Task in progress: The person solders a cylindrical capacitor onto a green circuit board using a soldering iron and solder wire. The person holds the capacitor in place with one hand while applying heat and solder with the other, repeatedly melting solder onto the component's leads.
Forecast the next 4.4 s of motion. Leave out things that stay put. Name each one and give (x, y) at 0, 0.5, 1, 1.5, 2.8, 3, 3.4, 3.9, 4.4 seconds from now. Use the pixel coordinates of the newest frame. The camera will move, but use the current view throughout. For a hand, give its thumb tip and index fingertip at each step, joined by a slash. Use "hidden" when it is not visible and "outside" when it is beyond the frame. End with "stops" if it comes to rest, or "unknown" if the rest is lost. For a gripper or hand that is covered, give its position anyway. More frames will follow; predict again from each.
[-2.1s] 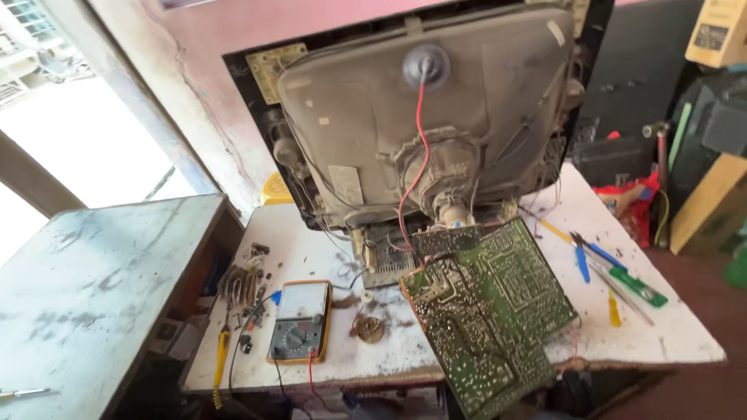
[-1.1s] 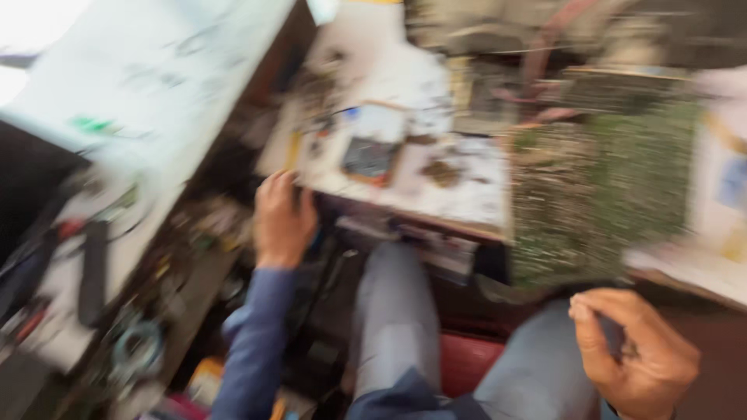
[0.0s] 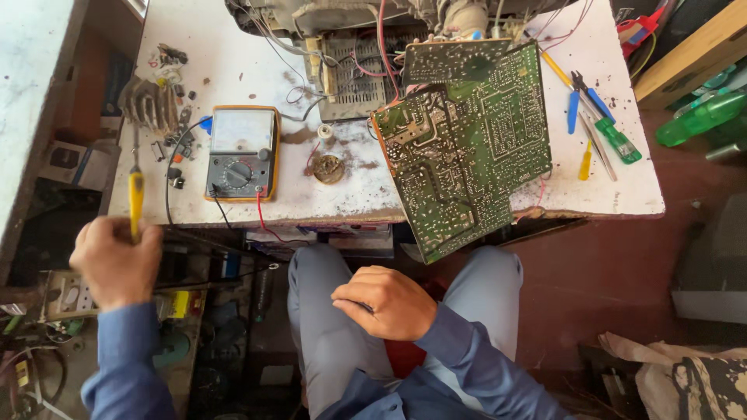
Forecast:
yellow soldering iron: (135, 184) (356, 283) (632, 269) (614, 274) (484, 286) (466, 298) (478, 296) (507, 264) (497, 264)
blue-handled wire cutters: (582, 99) (582, 99) (582, 99) (582, 99) (582, 99) (575, 89) (626, 53) (612, 243) (616, 224)
left hand: (143, 227)/(133, 234) (393, 345)/(369, 339) (380, 348)/(383, 339) (338, 400)/(340, 394) (488, 301)/(483, 298) (471, 314)/(469, 308) (481, 308)/(475, 301) (506, 272)/(500, 263) (495, 272)/(495, 277)
right hand: (336, 307)/(337, 300) (351, 318)/(351, 297) (665, 285)/(635, 275) (638, 285)/(624, 273) (618, 158)/(623, 153) (591, 94)/(595, 90) (640, 63)/(647, 62) (608, 233)/(610, 226) (602, 222)/(602, 214)

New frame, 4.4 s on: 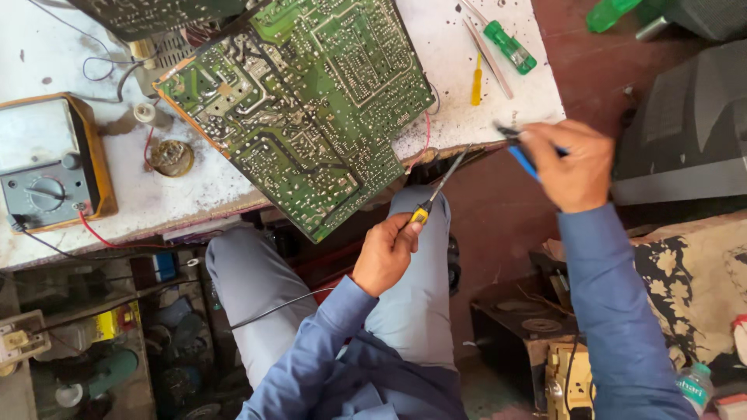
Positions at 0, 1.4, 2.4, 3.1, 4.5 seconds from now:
blue-handled wire cutters: (523, 147) (504, 173) (525, 153) (571, 162) (499, 167)
left hand: (418, 224)/(422, 228) (406, 215)/(418, 235) (415, 217)/(415, 228) (420, 212)/(417, 208) (423, 214)/(417, 209)
right hand: (517, 143)/(516, 135) (518, 146)/(518, 141) (531, 144)/(531, 141) (586, 179)/(566, 157) (484, 176)/(505, 157)

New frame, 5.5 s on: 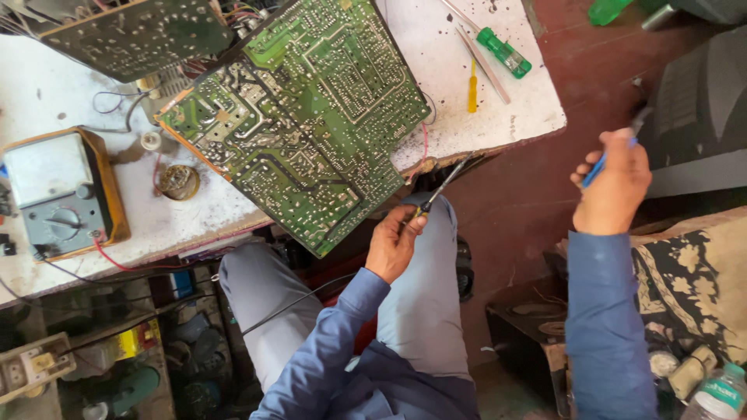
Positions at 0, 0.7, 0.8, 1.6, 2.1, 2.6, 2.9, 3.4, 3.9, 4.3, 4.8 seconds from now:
yellow soldering iron: (419, 212) (419, 216) (421, 221) (422, 221) (421, 216) (425, 247) (393, 279) (281, 341) (211, 241) (208, 226) (433, 228)
blue-handled wire cutters: (619, 147) (543, 129) (511, 158) (525, 146) (565, 113) (458, 17) (450, 15) stops
left hand: (422, 221)/(419, 216) (410, 213)/(423, 226) (411, 212)/(425, 228) (413, 210)/(425, 230) (413, 207)/(426, 229) (416, 254)/(421, 251) (394, 304)/(392, 274) outside/(233, 386) (271, 383)/(267, 374) (263, 384)/(253, 377) (157, 196)/(120, 168)
right hand: (593, 132)/(592, 138) (516, 151)/(518, 137) (500, 168)/(500, 151) (498, 173)/(495, 158) (533, 133)/(540, 115) (451, 37)/(461, 2) (502, 79)/(515, 64) (276, 349)/(291, 330) (212, 241)/(211, 225) (208, 221)/(211, 215) (463, 224)/(425, 214)

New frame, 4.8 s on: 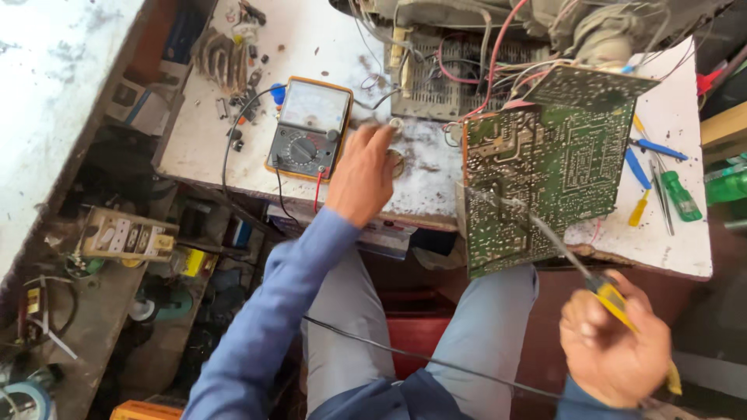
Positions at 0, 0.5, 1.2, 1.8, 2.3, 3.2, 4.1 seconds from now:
yellow soldering iron: (610, 297) (654, 312) (583, 271) (566, 254) (552, 241) (537, 229) (538, 221)
small white cylindrical solder wire spool: (393, 126) (398, 122) (454, 167) (460, 144) (468, 137) (467, 135) (464, 128)
left hand: (392, 162)/(390, 131) (399, 128)/(404, 106) (471, 177)/(462, 146) (484, 155)/(473, 128) (492, 148)/(478, 120) (492, 145)/(478, 116) (485, 138)/(472, 113)
right hand: (644, 307)/(610, 284) (683, 332)/(656, 309) (607, 284)/(594, 265) (575, 264)/(577, 245) (560, 249)/(562, 233) (545, 237)/(548, 222) (542, 232)/(548, 215)

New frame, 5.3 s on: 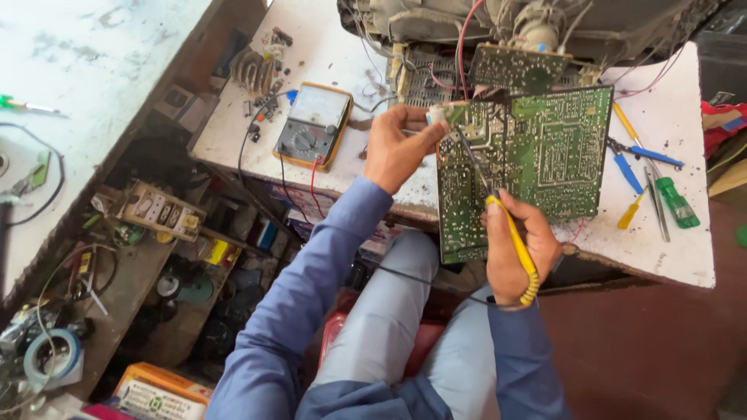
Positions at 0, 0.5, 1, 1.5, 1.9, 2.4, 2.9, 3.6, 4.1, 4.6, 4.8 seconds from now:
yellow soldering iron: (495, 204) (489, 206) (487, 207) (487, 207) (487, 207) (533, 276) (530, 260) (491, 247) (534, 238) (518, 224) (507, 217)
small white cylindrical solder wire spool: (438, 118) (436, 119) (434, 121) (434, 121) (433, 116) (401, 136) (376, 153) (381, 148) (417, 128) (442, 126) (444, 126)
left hand: (442, 126)/(434, 119) (442, 128)/(434, 125) (441, 127)/(431, 127) (440, 128)/(429, 129) (443, 125)/(431, 123) (246, 320)/(230, 314) (379, 157)/(377, 151) (388, 150)/(374, 155) (416, 134)/(415, 125) (448, 135)/(437, 129) (451, 136)/(434, 128)
right hand: (495, 210)/(502, 196) (492, 214)/(498, 201) (491, 215)/(495, 203) (492, 213)/(496, 202) (495, 215)/(500, 202) (544, 278)/(545, 266) (545, 268)/(544, 256) (501, 253)/(501, 244) (543, 246)/(542, 236) (529, 228)/(530, 217) (517, 222)/(520, 211)

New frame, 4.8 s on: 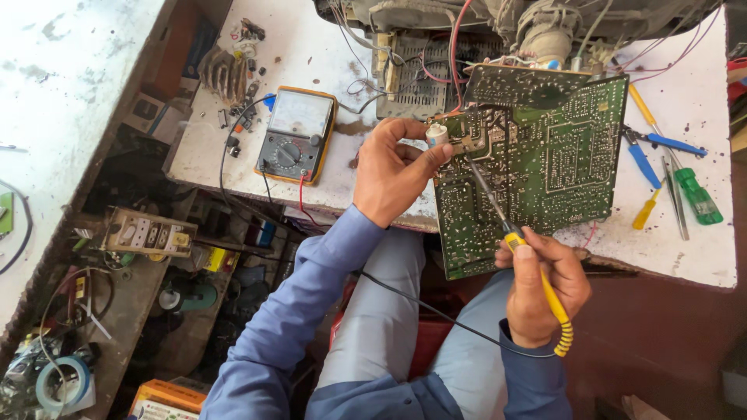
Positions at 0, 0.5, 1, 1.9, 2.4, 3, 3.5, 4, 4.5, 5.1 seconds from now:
yellow soldering iron: (515, 241) (506, 229) (498, 232) stops
right hand: (527, 248)/(529, 234) (515, 235)/(517, 221) (502, 239)/(508, 224) stops

